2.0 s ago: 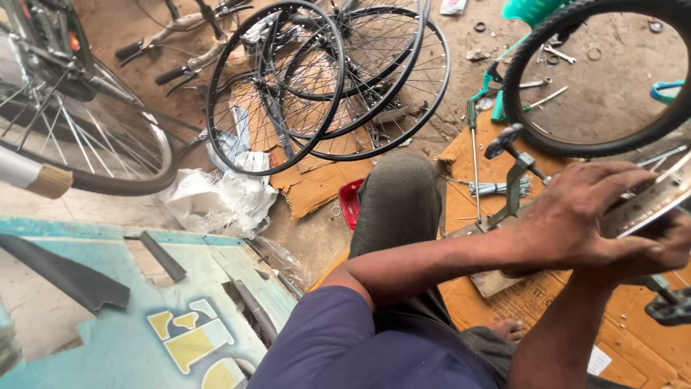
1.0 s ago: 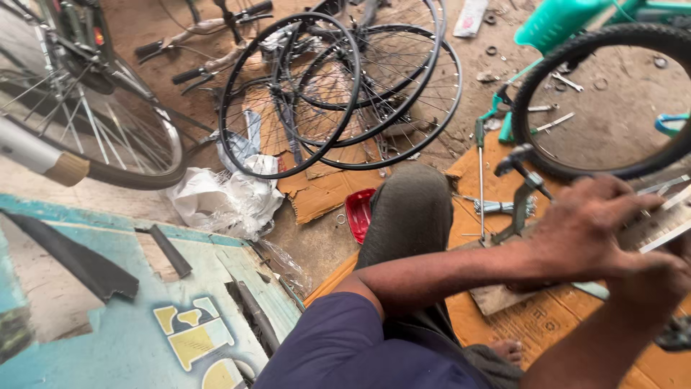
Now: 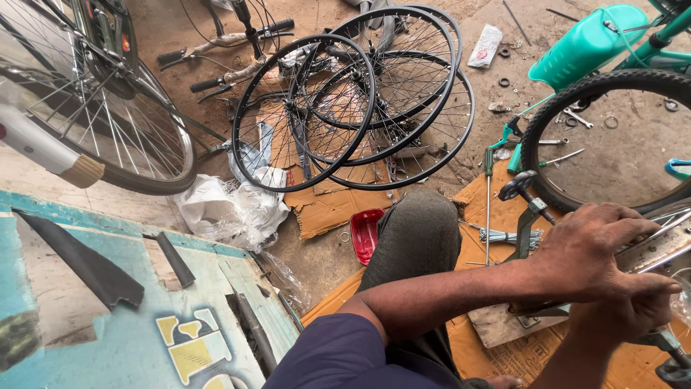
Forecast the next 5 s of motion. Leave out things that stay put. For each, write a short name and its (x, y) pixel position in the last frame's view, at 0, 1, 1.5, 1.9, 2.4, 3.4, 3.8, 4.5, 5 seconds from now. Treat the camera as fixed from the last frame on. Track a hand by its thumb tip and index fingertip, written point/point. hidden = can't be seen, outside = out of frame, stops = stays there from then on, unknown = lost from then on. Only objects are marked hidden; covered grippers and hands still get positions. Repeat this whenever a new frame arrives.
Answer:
small silver spoked bicycle wheel: (653, 257) (654, 251) (602, 277) (620, 211) (618, 282) (589, 270) (620, 342) (581, 296) (619, 281)
round metal spoke wrench: (345, 237) (345, 237) (345, 237) (345, 237) (338, 223) (355, 167) (460, 193) (625, 232) hidden
left hand: (665, 293)/(644, 232) (656, 263)/(652, 236) (500, 191)/(494, 165) (278, 111)/(277, 107) (345, 229)/(341, 220) (365, 184)/(369, 180) (634, 284)/(641, 277) (628, 257)/(621, 229) (619, 257)/(650, 212)
right hand: (662, 281)/(645, 243) (676, 268)/(658, 242) (676, 265)/(650, 243) (685, 270)/(653, 249) outside/(655, 253) (669, 255)/(636, 243) (662, 259)/(636, 246) (647, 275)/(638, 260) (626, 245)/(632, 228)

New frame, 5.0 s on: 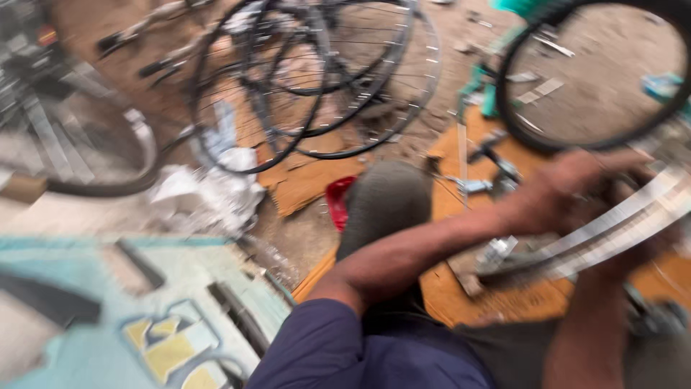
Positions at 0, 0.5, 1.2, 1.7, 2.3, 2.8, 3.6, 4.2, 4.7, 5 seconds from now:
small silver spoked bicycle wheel: (605, 229) (598, 218) (634, 237) (643, 233) (616, 237) (651, 224) (622, 225) (624, 237) stops
round metal spoke wrench: hidden hidden (637, 232) (638, 231) (663, 222) hidden hidden (637, 234) (597, 250) (604, 253)
left hand: (604, 204)/(636, 154) (599, 220)/(606, 186) (625, 301)/(603, 252) (626, 292)/(637, 230) (605, 235)/(616, 247) (627, 259)/(644, 206) (612, 243)/(613, 223) (606, 245)/(615, 217) (620, 251)/(624, 230) (616, 244)/(624, 221)
right hand: (610, 190)/(616, 171) (619, 192)/(621, 195) (652, 246)/(672, 239) (654, 242)/(666, 236) outside (671, 238)/(665, 238) (674, 232)/(674, 214) (665, 257)/(676, 249) (608, 258)/(621, 244) (612, 259)/(623, 247)

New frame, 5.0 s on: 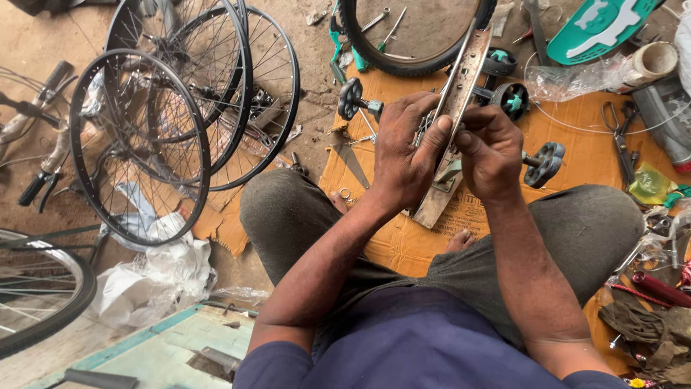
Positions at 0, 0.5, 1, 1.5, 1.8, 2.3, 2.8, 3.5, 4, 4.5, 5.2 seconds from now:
small silver spoked bicycle wheel: (453, 108) (451, 113) (452, 105) (454, 105) (445, 89) (447, 90) (453, 94) (454, 95) (447, 97) (437, 92) (447, 106)
round metal spoke wrench: (472, 126) (484, 125) (479, 113) hidden hidden hidden hidden hidden hidden hidden hidden
left hand: (442, 122)/(439, 99) (426, 110)/(431, 106) (441, 117)/(435, 106) (461, 137)/(453, 116) (458, 123)/(444, 115) (473, 114)/(450, 110) (471, 119)/(450, 118) (469, 120)/(451, 114) (460, 117)/(446, 107) (455, 117)/(439, 110) (476, 147)/(444, 84)
right hand: (460, 133)/(462, 117) (509, 130)/(489, 120) (504, 120)/(487, 95) (461, 129)/(466, 106) (460, 117)/(457, 98) (459, 107)/(460, 92) (461, 117)/(462, 105) (466, 112)/(466, 95) (453, 112)/(461, 98) (448, 119)/(454, 114) (457, 143)/(459, 128)

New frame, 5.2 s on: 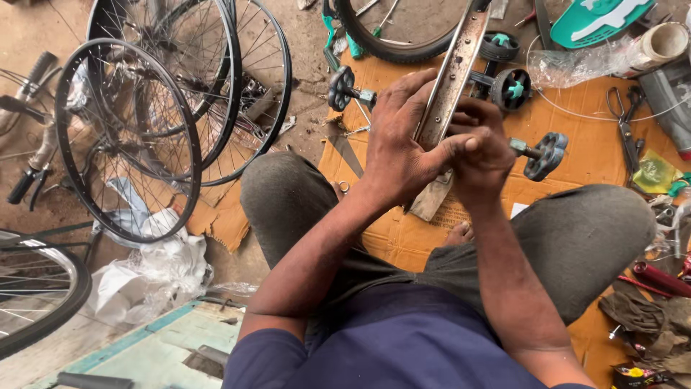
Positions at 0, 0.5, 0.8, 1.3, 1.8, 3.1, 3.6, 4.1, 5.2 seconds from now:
small silver spoked bicycle wheel: (446, 99) (456, 98) (457, 101) (453, 98) (463, 97) (458, 101) (463, 106) (462, 101) (465, 107)
left hand: (474, 143)/(444, 75) (480, 154)/(452, 86) (480, 154)/(453, 85) (480, 151)/(452, 79) (481, 156)/(455, 86) (482, 158)/(457, 85) (488, 157)/(462, 83) (483, 157)/(460, 87) (489, 154)/(464, 82)
right hand: (454, 139)/(457, 122) (452, 140)/(447, 104) (457, 122)/(462, 101) (439, 115)/(445, 99) (452, 115)/(469, 128) (463, 145)/(456, 131) (441, 124)/(450, 100) (446, 116)/(460, 121) (474, 146)/(451, 103)

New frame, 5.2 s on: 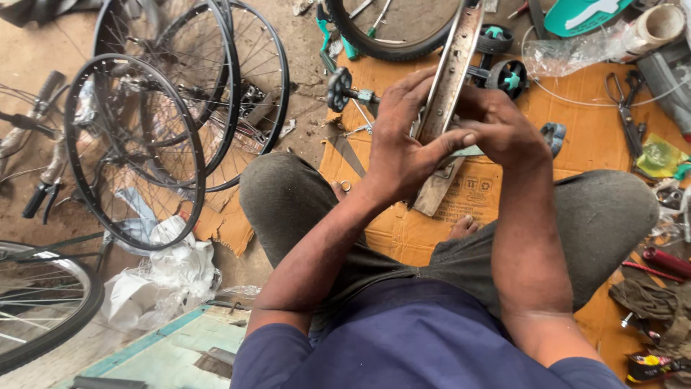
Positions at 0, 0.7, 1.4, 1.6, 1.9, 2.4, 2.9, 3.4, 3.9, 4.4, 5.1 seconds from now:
left hand: (471, 140)/(439, 73) (472, 147)/(437, 79) (466, 139)/(433, 86) (468, 137)/(430, 81) (467, 138)/(431, 81) (463, 147)/(434, 76) (467, 148)/(437, 80) (472, 144)/(443, 78) (476, 152)/(440, 76) (473, 143)/(438, 74) (465, 142)/(432, 71)
right hand: (457, 134)/(434, 95) (449, 130)/(443, 119) (465, 130)/(442, 74) (439, 115)/(446, 73) (441, 114)/(454, 100) (451, 139)/(457, 126) (457, 128)/(464, 112) (456, 123)/(453, 110) (447, 104)/(435, 106) (452, 121)/(448, 105) (464, 126)/(463, 114)

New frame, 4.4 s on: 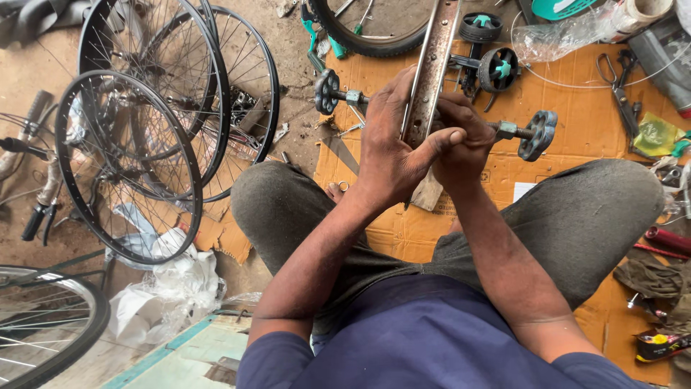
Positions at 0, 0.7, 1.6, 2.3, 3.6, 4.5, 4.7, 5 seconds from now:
small silver spoked bicycle wheel: (425, 92) (424, 95) (422, 89) (421, 87) (418, 102) (425, 106) (423, 108) (418, 106)
left hand: (458, 139)/(415, 70) (450, 139)/(409, 67) (448, 136)/(403, 69) (439, 121)/(394, 64) (439, 116)/(386, 48) (432, 96)/(429, 60) (432, 96)/(421, 66) (423, 92)/(397, 97)
right hand: (436, 117)/(430, 100) (449, 119)/(447, 107) (428, 105)/(428, 79) (437, 84)/(415, 72) (419, 96)/(406, 71) (439, 101)/(439, 75) (438, 100)/(435, 77) (440, 94)/(430, 84)

